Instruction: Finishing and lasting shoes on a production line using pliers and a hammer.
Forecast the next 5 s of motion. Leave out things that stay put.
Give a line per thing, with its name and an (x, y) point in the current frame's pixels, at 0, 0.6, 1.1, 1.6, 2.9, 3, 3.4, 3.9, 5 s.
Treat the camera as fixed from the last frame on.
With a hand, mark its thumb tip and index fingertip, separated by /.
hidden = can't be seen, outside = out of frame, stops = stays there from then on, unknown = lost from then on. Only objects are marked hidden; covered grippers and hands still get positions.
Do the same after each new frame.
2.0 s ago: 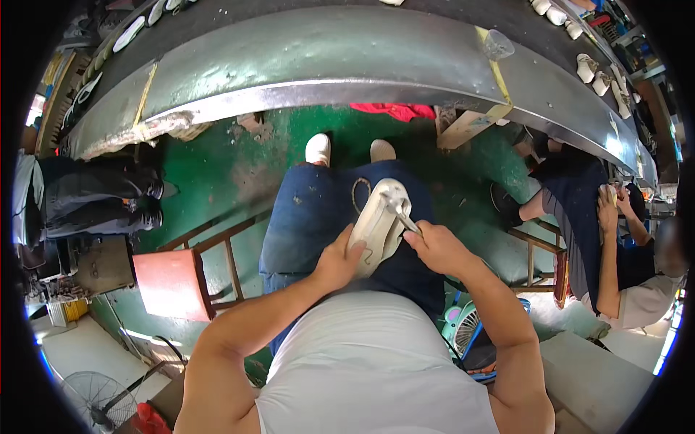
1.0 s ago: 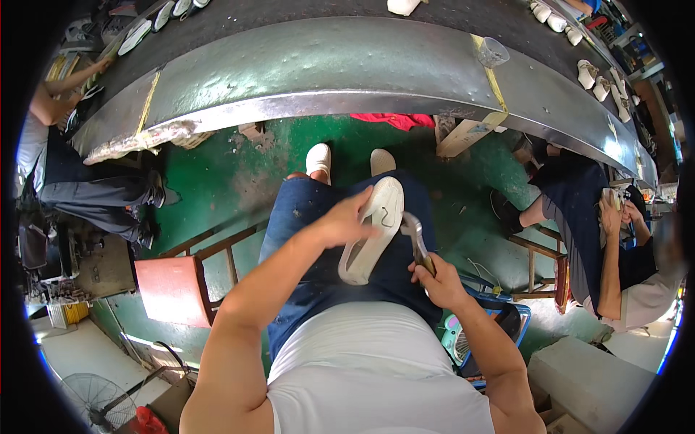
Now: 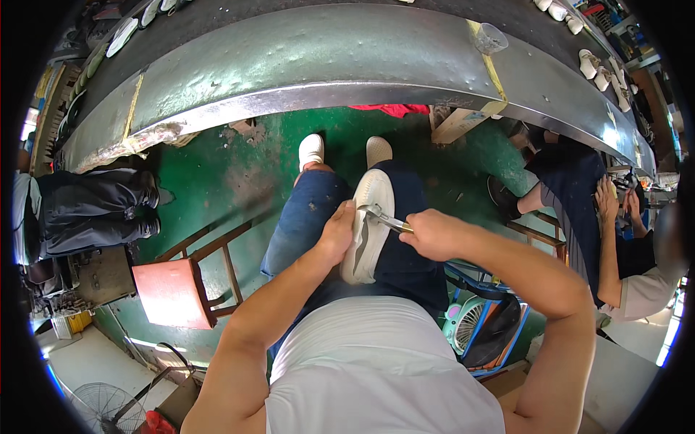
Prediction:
metal lasting pliers: (391, 221) (395, 239) (395, 200) (409, 238) (409, 274) (414, 270) (393, 247) (400, 273) (396, 197)
cream shoe on a green last: (368, 226) (367, 222) (370, 227) (366, 225) (380, 228) (376, 228) (377, 223) (353, 117) outside
left hand: (352, 203)/(364, 202) (372, 204)/(372, 198) (382, 209)/(369, 204) (382, 210)/(377, 203) (371, 254)/(352, 208) (369, 262)/(347, 215) (373, 261)/(346, 206) (313, 107)/(365, 108) outside/(303, 3)
right hand: (402, 237)/(415, 235) (390, 248)/(387, 259) (402, 216)/(412, 220) (418, 256)/(420, 250) (413, 288)/(421, 290) (419, 289)/(429, 292) (400, 263)/(411, 261) (404, 282)/(418, 270) (490, 44)/(494, 43)

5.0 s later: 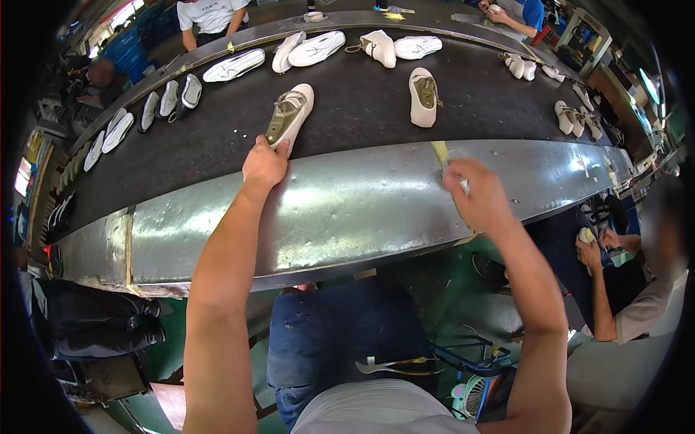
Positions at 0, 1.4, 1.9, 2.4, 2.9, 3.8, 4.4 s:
metal lasting pliers: (393, 367) (393, 367) (393, 367) (393, 367) (393, 367) (370, 326) (334, 341)
cream shoe on a green last: (422, 97) (299, 179) (294, 233) (318, 293) (323, 296) (305, 335) (314, 362)
left hand: (285, 140)/(265, 144) (301, 189)/(270, 127) (315, 275)/(262, 191) (346, 332)/(300, 293) (348, 340)/(274, 290) (303, 326)/(281, 293) (312, 358)/(286, 324)
right hand: (449, 181)/(453, 174) (306, 202)/(295, 118) (310, 266)/(277, 183) (338, 309)/(312, 295) (336, 322)/(346, 278) (381, 354)/(375, 342) (338, 366)/(334, 359)

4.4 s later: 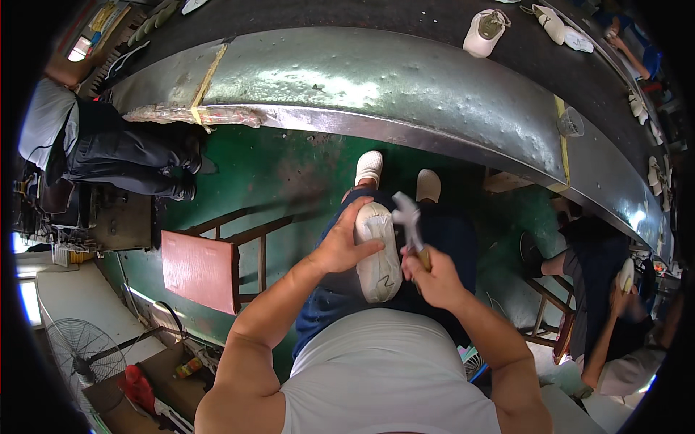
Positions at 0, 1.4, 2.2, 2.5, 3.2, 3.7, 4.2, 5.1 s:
metal lasting pliers: (414, 233) (406, 248) (405, 245) (405, 254) (433, 268) (444, 271) (446, 269) (513, 115)
cream shoe on a green last: (377, 252) (378, 253) (381, 255) (382, 256) (379, 255) (397, 119) (381, 85) (481, 19)
left hand: (377, 246)/(369, 198) (379, 248)/(369, 198) (377, 232)/(377, 203) (384, 238)/(383, 211) (380, 233)/(371, 205) (401, 170)/(332, 66) (370, 136)/(327, 41) (477, 19)/(458, 13)
right hand: (408, 261)/(403, 254) (406, 272)/(398, 269) (405, 262)/(410, 254) (421, 278)/(422, 267) (433, 293)/(434, 288) (444, 291)/(448, 286) (445, 287)/(449, 285) (514, 139)/(526, 120)

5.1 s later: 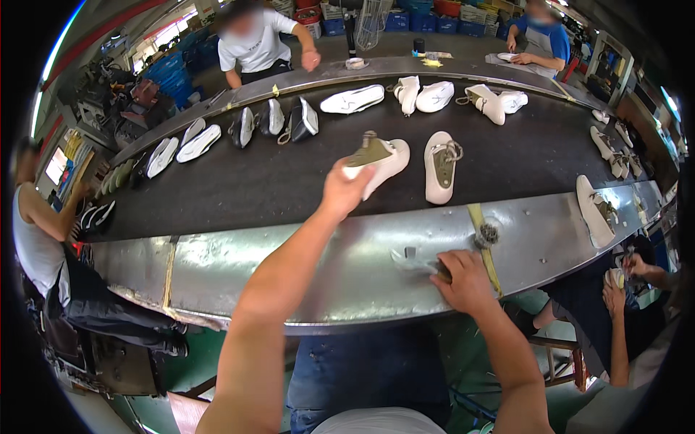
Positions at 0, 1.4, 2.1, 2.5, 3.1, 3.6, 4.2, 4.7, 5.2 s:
metal lasting pliers: (424, 266) (419, 274) (405, 404) (431, 401) (391, 412) (395, 390) (390, 393) (390, 382) (414, 353)
cream shoe on a green last: (377, 163) (416, 301) stops
black shoe with white bottom: (352, 100) (319, 166) (270, 274) (360, 418) (364, 410) (368, 409) (368, 409) (375, 406) (393, 421)
black shoe with white bottom: (303, 119) (282, 161) (226, 258) stops
left hand: (371, 167)/(357, 162) (291, 183)/(274, 187) (292, 246)/(269, 217) (366, 398)/(351, 361) (360, 389)/(357, 363) (365, 381)/(364, 361) (367, 381)/(366, 361) (376, 382)/(376, 358) (393, 420)/(383, 385)
right hand: (435, 280)/(443, 257) (432, 287)/(433, 261) (405, 420)/(411, 405) (427, 419)/(429, 411) (398, 424)/(386, 424) (397, 411)/(398, 408) (404, 411)/(407, 403) (395, 399)/(401, 392) (404, 375)/(416, 366)

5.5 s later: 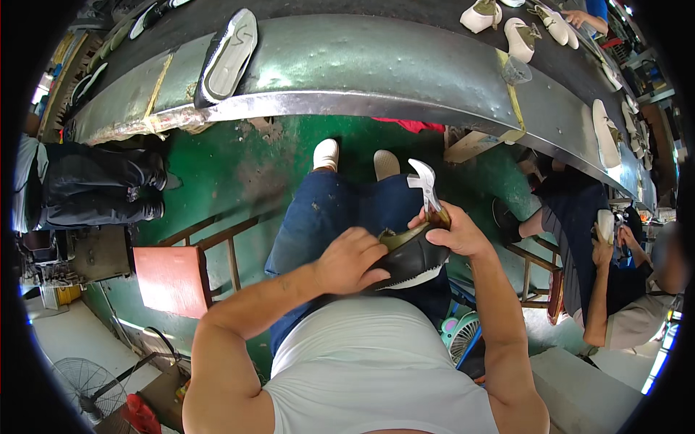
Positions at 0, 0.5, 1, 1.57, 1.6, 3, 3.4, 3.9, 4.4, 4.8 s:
metal lasting pliers: (430, 197) (434, 180) (415, 216) (406, 268) (405, 267) (415, 253) (410, 228) (397, 257) (436, 255) (427, 254)
black shoe with white bottom: (407, 258) (394, 248) (377, 237) (392, 238) (392, 239) (392, 237) (387, 233) (384, 237) (380, 220) (379, 246)
left hand: (386, 276)/(385, 252) (360, 229)/(351, 202) (358, 230)/(364, 230) (373, 275)/(358, 231) (374, 275)/(359, 232) (376, 262)/(388, 236) (374, 258)/(390, 235) (368, 266)/(349, 231) (367, 232)/(361, 182) (395, 222)/(388, 216)
right hand: (426, 236)/(421, 217) (425, 198)/(420, 208) (390, 248)/(396, 231) (428, 284)/(421, 261) (426, 282)/(418, 257) (430, 266)/(431, 256) (417, 236)/(423, 236) (401, 270)/(412, 270) (425, 280)/(423, 268) (429, 274)/(428, 258)

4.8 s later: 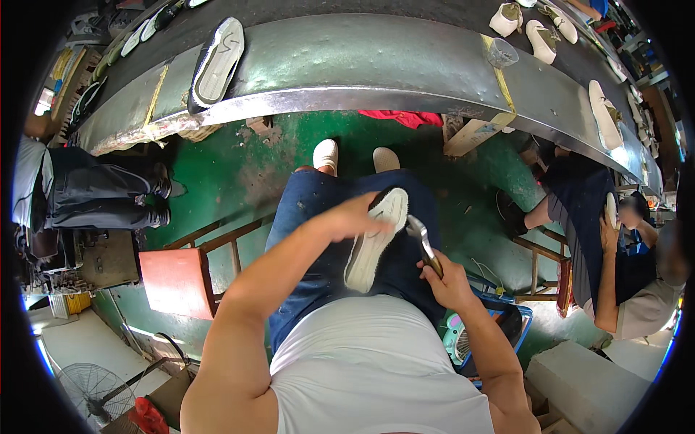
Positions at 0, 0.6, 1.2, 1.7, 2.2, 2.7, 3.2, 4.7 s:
metal lasting pliers: (425, 245) (410, 243) (383, 243) (401, 254) (393, 209) (411, 254) (388, 253) (394, 297)
left hand: (390, 213)/(384, 208) (378, 236)/(372, 237) (359, 211)/(363, 206) (379, 221)/(379, 210) (383, 221)/(374, 214) (379, 221)/(381, 218) (379, 221)/(382, 219) (373, 257)/(353, 214)
right hand: (428, 266)/(427, 249) (417, 262)/(419, 268) (384, 263)/(392, 264) (405, 266)/(397, 278) (407, 217)/(416, 229) (422, 276)/(421, 268) (407, 264)/(411, 256) (421, 303)/(419, 295)

